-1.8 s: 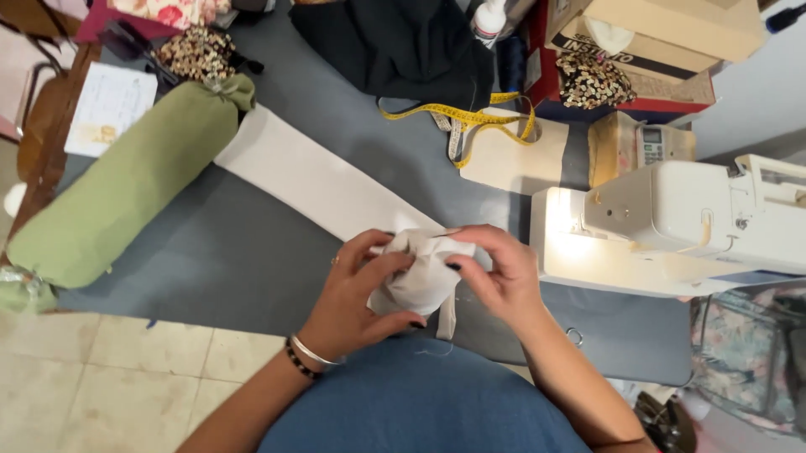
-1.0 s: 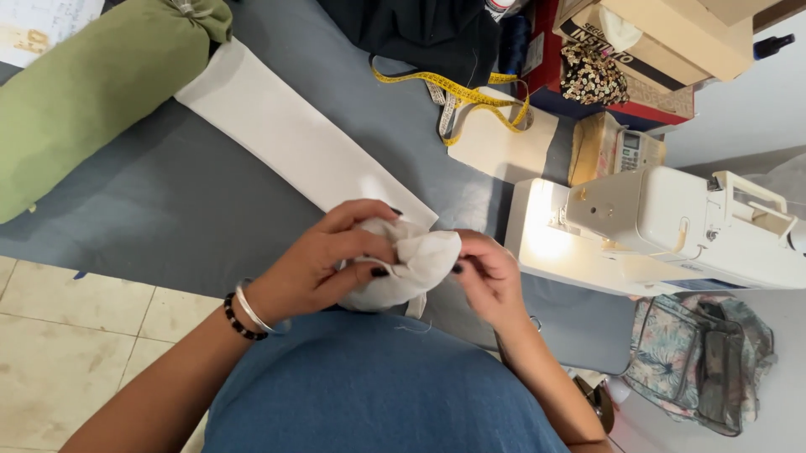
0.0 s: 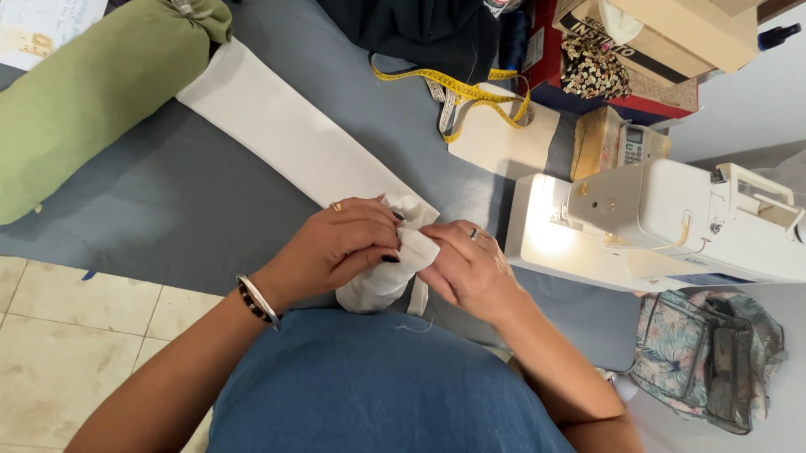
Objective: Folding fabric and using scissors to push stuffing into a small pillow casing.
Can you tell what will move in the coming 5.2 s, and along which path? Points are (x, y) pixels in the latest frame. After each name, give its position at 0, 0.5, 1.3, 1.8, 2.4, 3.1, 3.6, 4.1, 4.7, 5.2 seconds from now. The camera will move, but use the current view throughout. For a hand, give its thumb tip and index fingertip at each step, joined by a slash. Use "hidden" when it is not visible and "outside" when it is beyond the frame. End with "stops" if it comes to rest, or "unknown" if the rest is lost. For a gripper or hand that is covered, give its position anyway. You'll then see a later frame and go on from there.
small white stuffed pillow: (388, 262) (393, 256) (414, 263) (421, 289) (417, 294) (340, 296) (308, 282) stops
left hand: (395, 251)/(404, 245) (401, 241)/(411, 237) (433, 310)/(423, 276) (429, 327)/(424, 309) (400, 297)/(400, 304) (392, 296)/(425, 241) (390, 299)/(392, 248) (388, 309)/(399, 257) (390, 303)/(398, 257) (379, 305)/(379, 248)
right hand: (417, 258)/(429, 249) (426, 267)/(435, 253) (429, 306)/(434, 293) (429, 337)/(432, 305) (419, 324)/(441, 311) (407, 281)/(418, 266) (389, 280)/(397, 263) (394, 286)/(402, 275) (383, 286)/(393, 278) (385, 286)/(391, 267)

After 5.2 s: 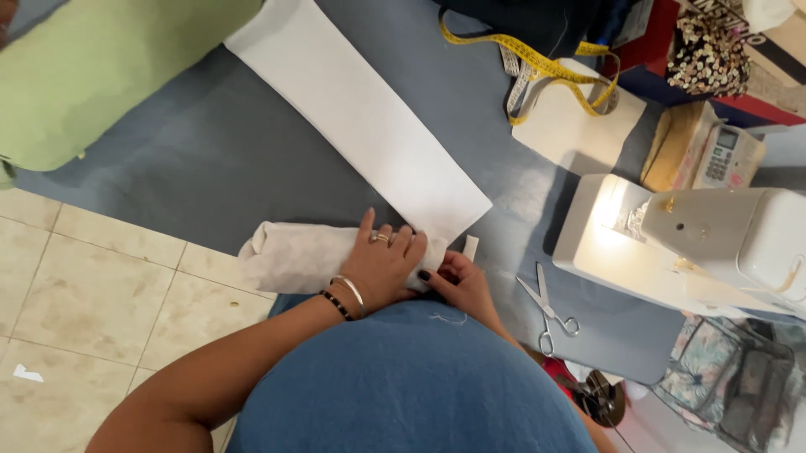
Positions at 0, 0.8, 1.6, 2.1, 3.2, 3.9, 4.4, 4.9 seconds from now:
small white stuffed pillow: (340, 258) (334, 258) (331, 258) (328, 253) (332, 248) (357, 264) (359, 274) (374, 249)
left hand: (415, 291)/(422, 233) (406, 288)/(418, 225) (391, 289)/(422, 233) (404, 278)/(414, 241) (392, 283)/(409, 222) (300, 277)/(283, 247) (302, 286)/(296, 290) (313, 247)/(281, 231)
right hand: (424, 275)/(432, 255) (409, 288)/(425, 250) (411, 284)/(418, 251) (396, 283)/(398, 267) (416, 266)/(415, 251) (410, 265)/(415, 249) (406, 293)/(409, 266) (440, 283)/(461, 249)

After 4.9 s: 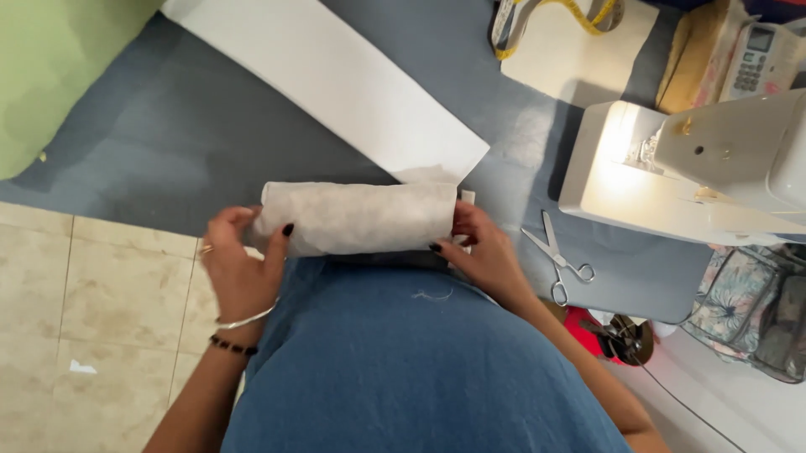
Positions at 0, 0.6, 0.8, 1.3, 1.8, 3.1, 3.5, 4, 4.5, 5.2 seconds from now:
small white stuffed pillow: (356, 218) (352, 212) (355, 143) (348, 206) (336, 205) (325, 204) (374, 215) (354, 278) (359, 275) (339, 214)
left hand: (290, 223)/(254, 210) (326, 246)/(337, 174) (326, 246)/(230, 136) (372, 237)/(411, 175) (403, 237)/(417, 178) (380, 238)/(397, 172) (379, 265)/(406, 168) (389, 271)/(412, 255) (393, 276)/(410, 260) (403, 248)/(413, 186)
right hand: (433, 245)/(453, 206) (399, 251)/(373, 184) (402, 246)/(417, 151) (470, 215)/(467, 198) (430, 208)/(428, 203) (404, 223)/(406, 189) (434, 266)/(449, 212) (422, 279)/(427, 281) (416, 286)/(418, 276) (416, 237)/(419, 212)

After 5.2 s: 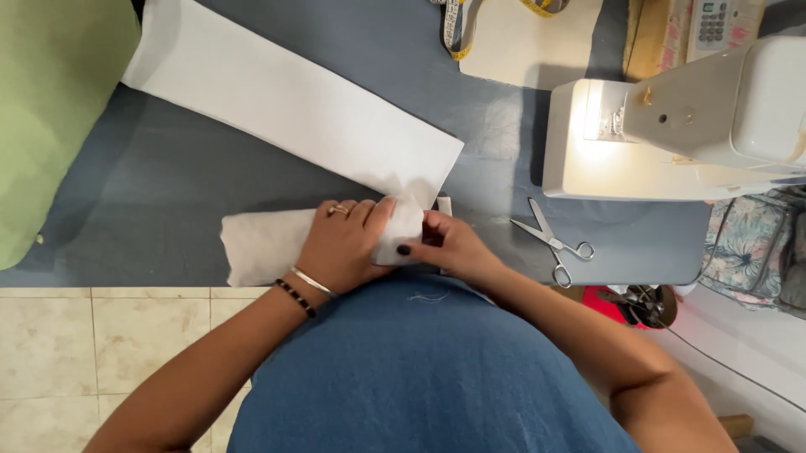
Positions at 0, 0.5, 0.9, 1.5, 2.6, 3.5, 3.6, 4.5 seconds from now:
small white stuffed pillow: (322, 242) (317, 243) (327, 243) (340, 270) (338, 253) (326, 244) stops
left hand: (392, 262)/(390, 201) (395, 263)/(395, 198) (262, 272)/(231, 266) (288, 301)/(273, 287) (314, 295)/(274, 260) (393, 282)/(393, 206) (394, 281)/(390, 206) (363, 287)/(373, 207)
right hand: (400, 251)/(400, 226) (383, 251)/(386, 221) (378, 253)/(401, 213) (402, 281)/(404, 264) (421, 272)/(414, 236) (403, 261)/(405, 242) (399, 264)/(407, 246) (388, 269)/(394, 243)

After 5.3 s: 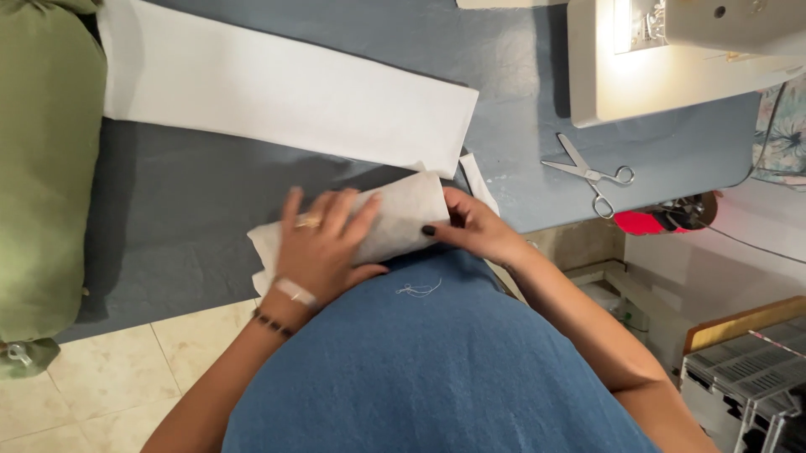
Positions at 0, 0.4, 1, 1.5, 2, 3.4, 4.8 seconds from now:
small white stuffed pillow: (349, 232) (349, 245) (343, 234) (343, 218) (377, 285) (329, 232) (331, 232)
silver metal scissors: (589, 174) (589, 174) (589, 174) (589, 174) (589, 174) (572, 173) (443, 240)
left hand: (379, 271)/(381, 199) (306, 278)/(274, 262) (283, 264)/(264, 263) (278, 265)/(240, 244) (365, 322)/(378, 313) (453, 262)/(445, 178) (391, 256)/(393, 194)
right hand: (426, 233)/(418, 202) (407, 247)/(410, 224) (412, 249)/(408, 229) (417, 231)/(423, 198) (447, 280)/(452, 241) (582, 212)/(589, 198) (448, 248)/(455, 251)

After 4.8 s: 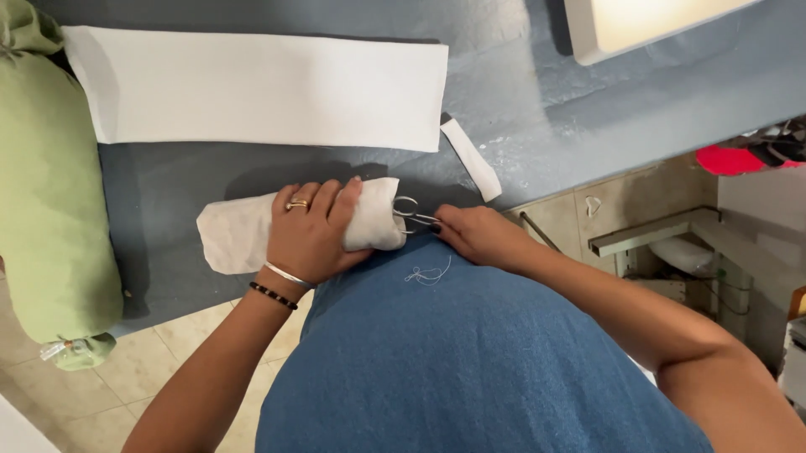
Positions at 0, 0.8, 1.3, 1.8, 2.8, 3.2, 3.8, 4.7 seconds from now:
small white stuffed pillow: (302, 226) (301, 219) (290, 219) (299, 223) (322, 329) (328, 331) (322, 334) (300, 323)
silver metal scissors: (428, 220) (446, 212) (383, 212) (486, 217) (466, 345) (427, 358) (387, 348) (470, 383)
left hand: (374, 242)/(360, 180) (375, 241)/(358, 173) (384, 228)/(359, 175) (362, 250)/(360, 179) (325, 375)/(365, 290) (328, 377)/(371, 299) (378, 381)/(392, 320) (339, 368)/(325, 265)
right hand: (434, 228)/(447, 230) (451, 218)/(453, 228) (380, 216)/(391, 229) (486, 214)/(475, 208) (547, 324)/(500, 312) (507, 342)/(459, 332) (443, 334)/(413, 325) (554, 379)/(504, 343)

